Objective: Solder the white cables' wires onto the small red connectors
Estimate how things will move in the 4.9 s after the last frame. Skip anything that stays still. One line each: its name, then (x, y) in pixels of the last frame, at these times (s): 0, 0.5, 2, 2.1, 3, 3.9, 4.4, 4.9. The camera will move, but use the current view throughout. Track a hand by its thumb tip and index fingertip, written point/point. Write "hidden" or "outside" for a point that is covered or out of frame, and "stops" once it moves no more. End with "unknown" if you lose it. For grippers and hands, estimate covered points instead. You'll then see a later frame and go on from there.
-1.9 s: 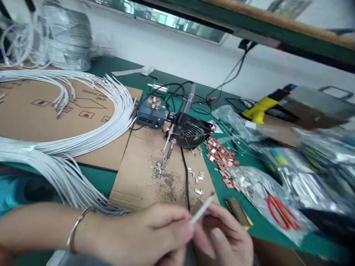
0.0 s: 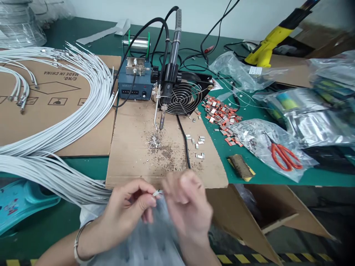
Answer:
white cable: (156, 194) (152, 199) (149, 181) (150, 183) (152, 191) (127, 190) (147, 196) (145, 190)
orange-handled scissors: (282, 154) (282, 154) (280, 169) (268, 174) (181, 208) (264, 205) (260, 182) (278, 156)
left hand: (155, 193)/(155, 202) (152, 196)/(148, 212) (150, 181)/(159, 175) (151, 182)/(161, 176) (151, 191)/(165, 182) (122, 198)/(131, 181) (147, 199)/(151, 196) (150, 193)/(145, 192)
right hand: (179, 179)/(183, 197) (154, 201)/(159, 207) (270, 159)/(270, 156) unknown

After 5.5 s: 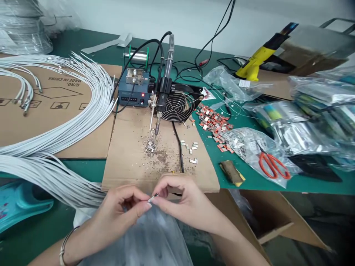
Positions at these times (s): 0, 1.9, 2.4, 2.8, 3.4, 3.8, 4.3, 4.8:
white cable: (150, 199) (128, 181) (121, 166) (124, 162) (125, 160) stops
left hand: (151, 202)/(150, 210) (129, 179)/(128, 176) (149, 141)/(148, 145) (152, 141)/(153, 143) stops
right hand: (152, 196)/(156, 199) (221, 128)/(220, 132) (157, 143)/(158, 143) (158, 139)/(158, 138) stops

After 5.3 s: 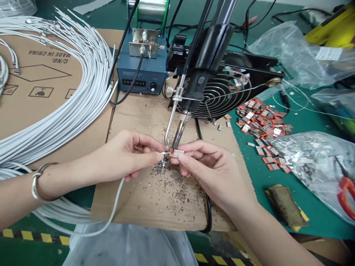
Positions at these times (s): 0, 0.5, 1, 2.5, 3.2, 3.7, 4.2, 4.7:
white cable: (120, 188) (120, 188) (117, 190) (118, 195) stops

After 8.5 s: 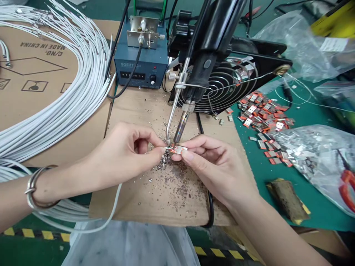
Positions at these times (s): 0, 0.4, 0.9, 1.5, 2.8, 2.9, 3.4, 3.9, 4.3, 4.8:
white cable: (118, 192) (119, 192) (119, 194) (115, 194) (119, 199) stops
left hand: (161, 151)/(165, 155) (159, 152)/(162, 157) (161, 154)/(160, 157) (157, 153)/(164, 155) (161, 155)/(162, 161) stops
right hand: (179, 151)/(182, 147) (175, 151)/(177, 148) (174, 153)/(174, 150) (173, 152)/(173, 149) (177, 155)/(179, 154) (176, 156)/(178, 154) (174, 153)/(173, 151) stops

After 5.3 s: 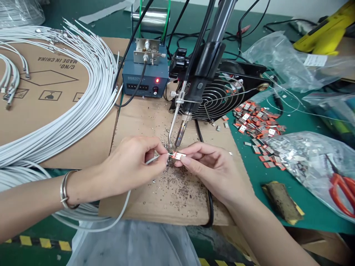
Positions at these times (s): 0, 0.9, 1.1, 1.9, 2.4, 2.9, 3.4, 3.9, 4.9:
right hand: (178, 158)/(177, 156) (274, 244)/(259, 227) (344, 181)/(324, 162) (205, 10)/(203, 39) (201, 22)/(204, 24) (203, 26)/(203, 29) (200, 32)/(200, 25) (198, 36)/(195, 33) (189, 72)/(196, 35)

